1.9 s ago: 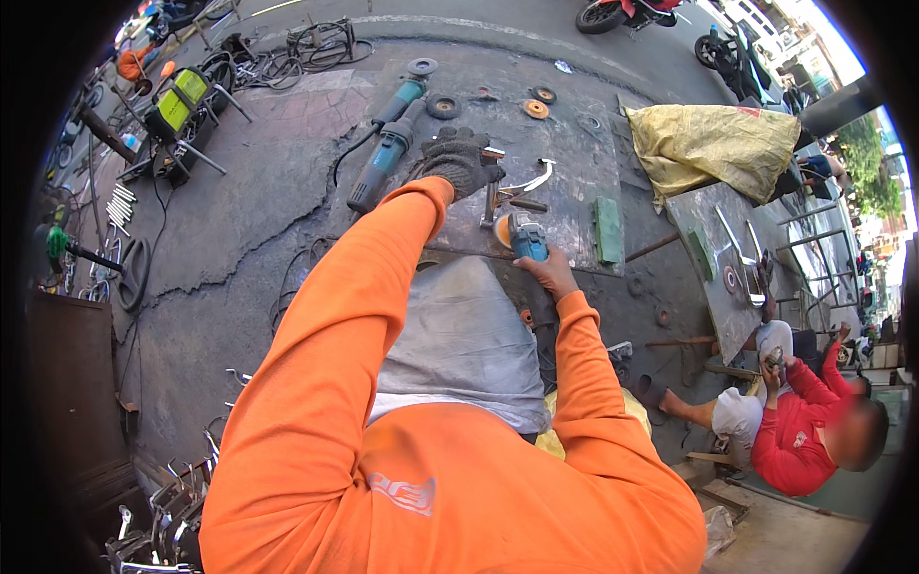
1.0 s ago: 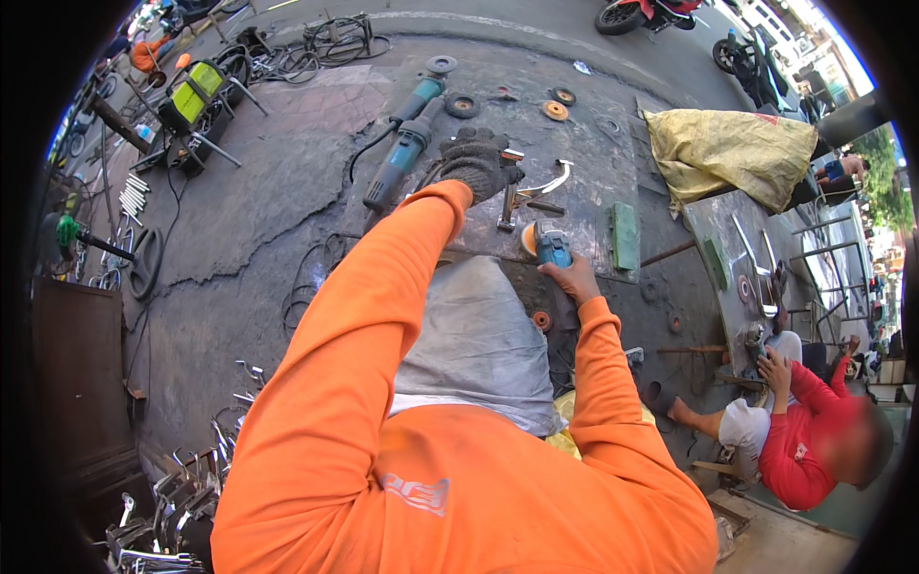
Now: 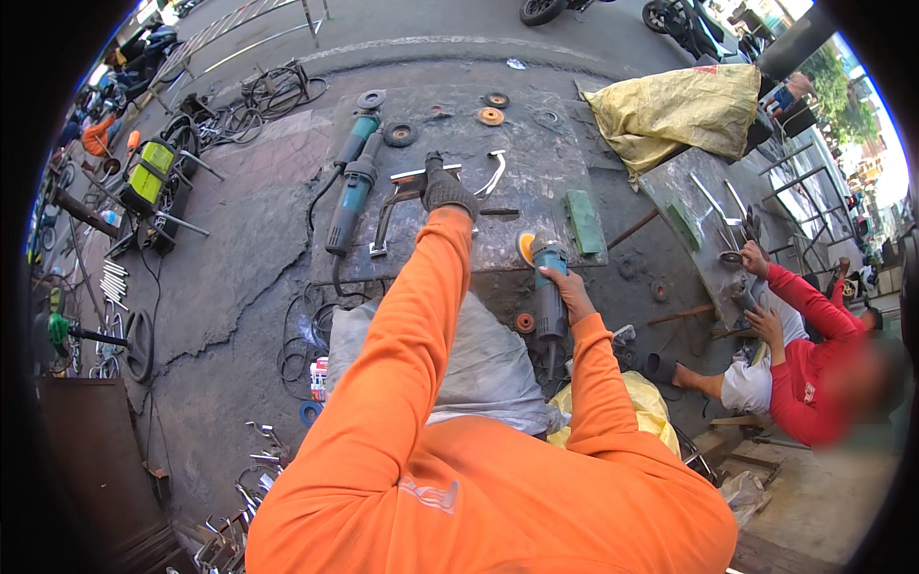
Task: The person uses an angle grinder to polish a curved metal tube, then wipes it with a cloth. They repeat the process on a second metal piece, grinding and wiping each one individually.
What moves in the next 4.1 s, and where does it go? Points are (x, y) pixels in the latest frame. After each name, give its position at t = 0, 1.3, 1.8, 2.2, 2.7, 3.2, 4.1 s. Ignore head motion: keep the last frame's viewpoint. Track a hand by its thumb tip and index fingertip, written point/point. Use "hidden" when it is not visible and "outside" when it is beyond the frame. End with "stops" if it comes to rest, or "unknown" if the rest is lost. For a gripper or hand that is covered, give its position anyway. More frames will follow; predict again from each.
teal angle grinder with orange polishing disc: (550, 284) (509, 221) (531, 226) (505, 220) stops
curved chrome tube bracket: (428, 188) (462, 221) (479, 230) (475, 233) (483, 231) stops
left hand: (428, 158)/(448, 169) (458, 179)/(458, 187) (465, 188)/(453, 192) (455, 192)/(447, 197) (472, 194)/(459, 199) (474, 191)/(460, 193) (471, 191)/(455, 190)
right hand: (542, 268)/(544, 273) (504, 242)/(517, 223) (523, 246)/(537, 225) (508, 243)/(518, 221) (510, 240)/(512, 217) (519, 241)/(522, 217) (511, 242)/(516, 219)

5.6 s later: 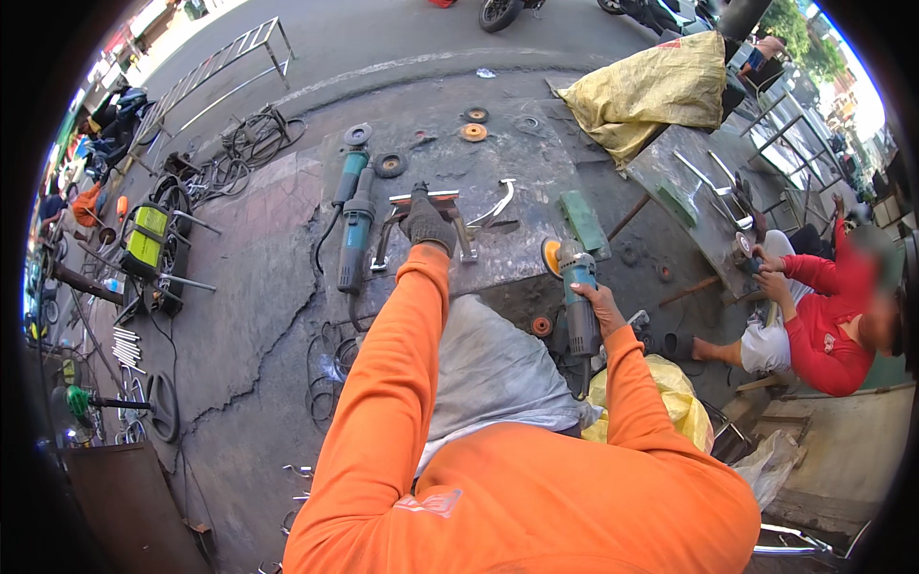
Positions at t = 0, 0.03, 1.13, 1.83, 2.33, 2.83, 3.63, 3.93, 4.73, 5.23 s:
teal angle grinder with orange polishing disc: (579, 291) (578, 290) (558, 266) (563, 260) (548, 221) (544, 235) stops
left hand: (418, 187)/(425, 193) (419, 187)/(424, 195) (518, 326)/(504, 321) (526, 328)/(509, 323) (512, 327)/(501, 318) (405, 346)/(383, 328) (428, 403)/(389, 377) (446, 426)/(413, 393) (291, 458)/(273, 452) (410, 508)/(411, 508)
right hand: (577, 283)/(574, 287) (575, 280)/(571, 286) (569, 251)/(542, 250) (556, 277)/(576, 273) (543, 237)/(567, 225) (480, 324)/(497, 293) (495, 315)/(513, 308) (525, 317)/(540, 323) (482, 296)/(487, 279) (514, 288)/(521, 276)

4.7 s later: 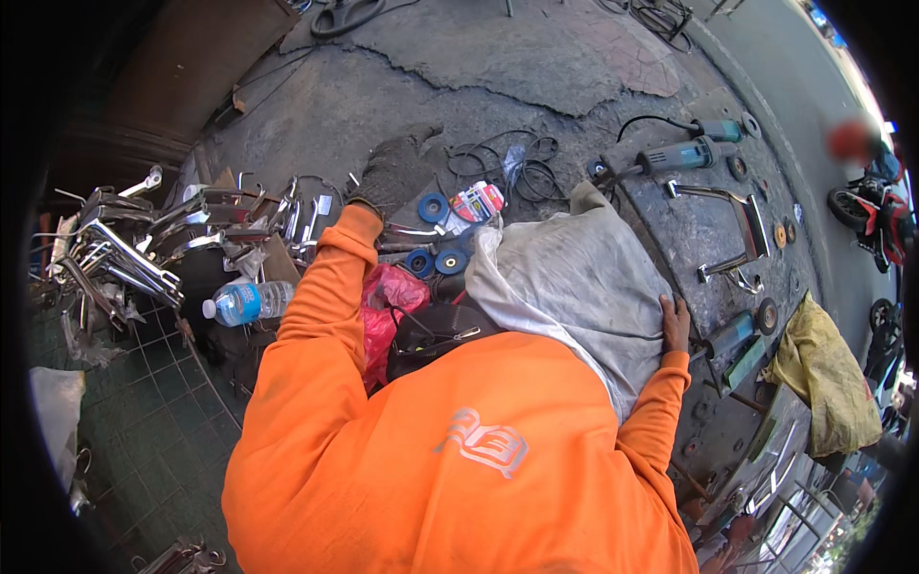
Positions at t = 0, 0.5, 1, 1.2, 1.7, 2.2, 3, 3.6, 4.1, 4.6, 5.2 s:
large light grey cloth: (582, 287) (582, 287) (582, 287) (582, 287) (594, 293) (686, 188) (705, 258) (618, 341) (620, 310) stops
left hand: (442, 155)/(430, 132) (408, 301)/(405, 302) (436, 384)/(432, 381) (433, 368)/(430, 365) (537, 198)/(543, 191) outside outside (317, 231)/(313, 212) (409, 169)/(418, 146) (613, 434)/(623, 437) (597, 482)/(581, 461)
right hand: (664, 294)/(672, 291) (677, 321)/(684, 323) (686, 325)/(689, 322) (690, 323)/(688, 329) (674, 348)/(687, 348) (711, 385)/(711, 384) (789, 379)/(793, 382) (565, 451)/(554, 456) (564, 373)/(570, 373) (566, 401)/(566, 405) (640, 496)/(642, 480)

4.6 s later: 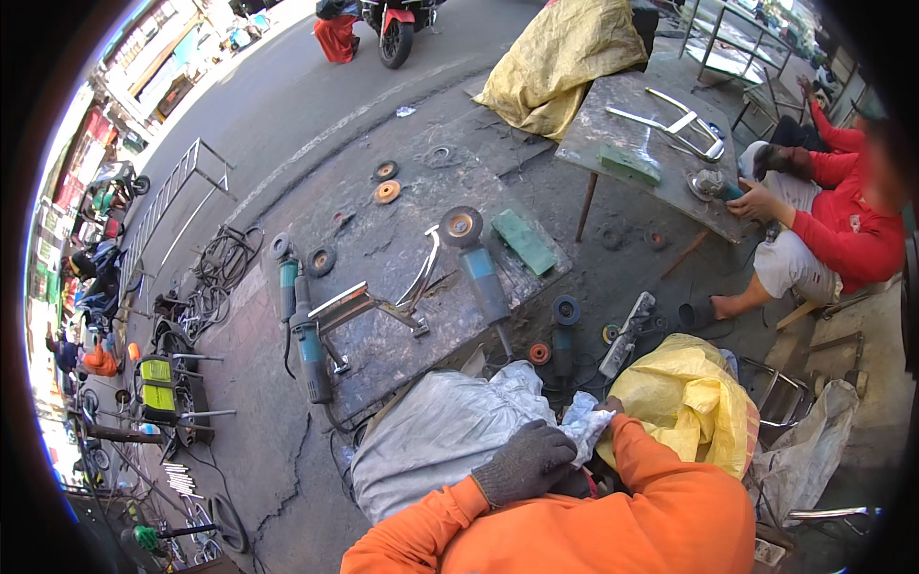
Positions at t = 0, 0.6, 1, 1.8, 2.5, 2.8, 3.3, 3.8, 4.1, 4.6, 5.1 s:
curved chrome tube bracket: (359, 304) (359, 304) (359, 304) (359, 304) (359, 304) (380, 294) (326, 338) (331, 425) (332, 439) (346, 451) (346, 470)
pink patterned rag: hidden (634, 377) (697, 301) (626, 334) (564, 359) (605, 321) (410, 419) (387, 481) (404, 496) (423, 511) (434, 503)
left hand: (566, 473)/(576, 456) (613, 499)/(596, 499) (574, 421)/(568, 397) (542, 304)/(547, 286) (395, 308)/(380, 275) (368, 315)/(359, 296) (310, 416)/(305, 403) (368, 522)/(344, 505) (379, 531)/(353, 516) (392, 538)/(360, 520) (407, 537)/(372, 523)
right hand: (594, 409)/(601, 403) (695, 347)/(676, 345) (800, 259)/(780, 243) (771, 219)/(751, 198) (566, 344)/(556, 311) (592, 314)/(570, 295) (374, 447)/(346, 418) (360, 510)/(339, 500) (385, 528)/(367, 523) (422, 546)/(394, 539) (427, 524)/(399, 513)

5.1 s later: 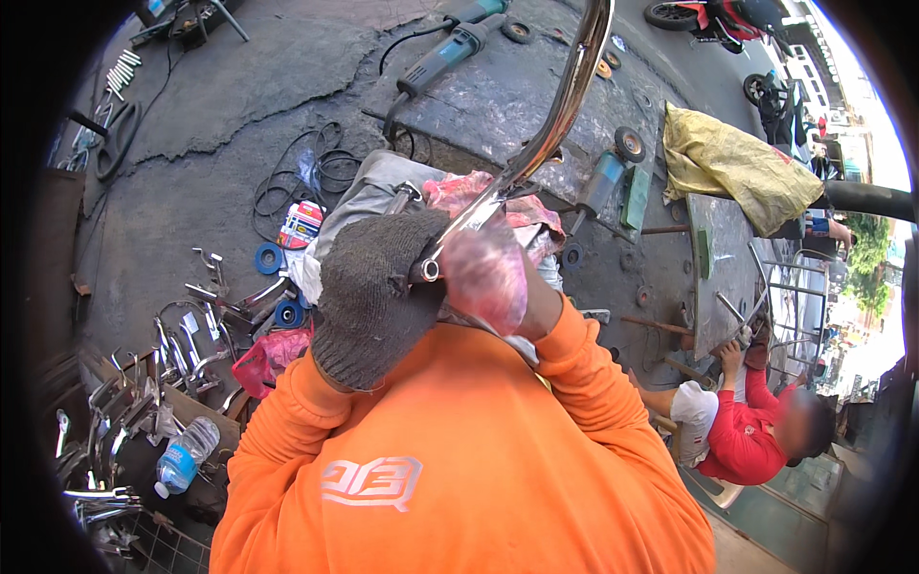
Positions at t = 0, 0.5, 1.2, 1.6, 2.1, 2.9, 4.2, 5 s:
curved chrome tube bracket: (534, 155) (558, 149) (580, 151) (595, 165) (583, 173) (535, 152) (514, 65) (483, 114)
pink patterned rag: (488, 265) (492, 235) (529, 239) (536, 237) (526, 263) (528, 247) (502, 118) (524, 164)
left hand: (445, 271)/(446, 221) (435, 268)/(442, 226) (423, 288)/(442, 240) (441, 293)/(459, 248) (432, 288)/(445, 253) (395, 277)/(403, 230) (390, 221)/(390, 203) (345, 209)/(349, 187)
right hand: (446, 278)/(429, 242) (458, 250)/(455, 226) (471, 239)/(488, 214) (515, 224)/(529, 194) (492, 246)/(486, 211) (538, 235)/(537, 233) (494, 58)/(490, 54) (543, 110)/(533, 109)

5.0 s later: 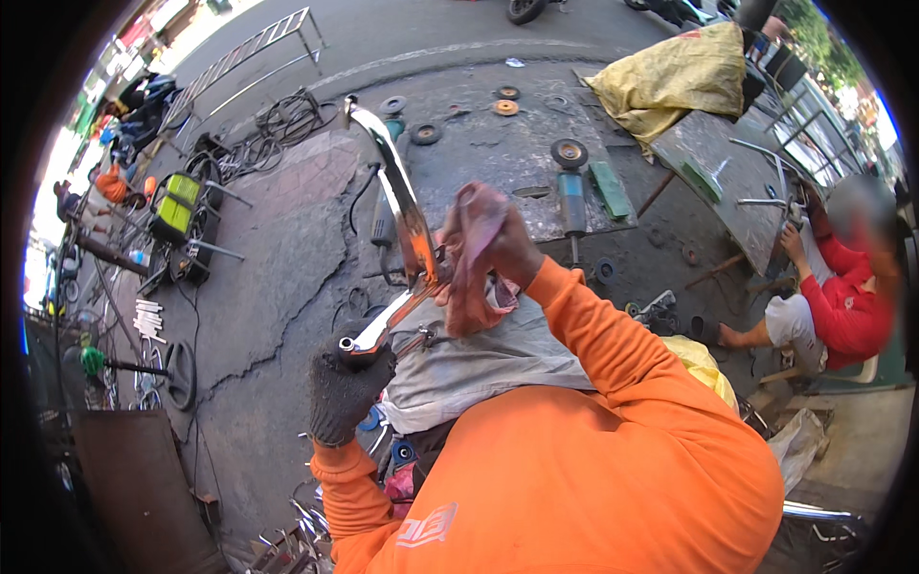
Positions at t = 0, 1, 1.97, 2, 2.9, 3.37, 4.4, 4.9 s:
curved chrome tube bracket: (418, 251) (409, 288) (443, 303) (443, 304) (412, 313) (419, 269) (436, 250) (437, 237)
pink patterned rag: (474, 258) (471, 293) (502, 305) (502, 301) (514, 303) (459, 268) (468, 240) (471, 236)
left hand: (383, 362)/(377, 346) (416, 399)/(405, 378) (459, 420)/(457, 401) (459, 419)/(456, 401) (439, 429)/(424, 404) (424, 392)/(417, 368) (471, 395)/(457, 363) (468, 391)/(458, 355)
right hand: (456, 213)/(452, 215) (449, 305)/(448, 295) (471, 340)/(472, 330) (470, 335)/(472, 324) (512, 310)/(512, 284) (451, 300)/(435, 256) (457, 264)/(447, 225) (451, 262)/(449, 229)

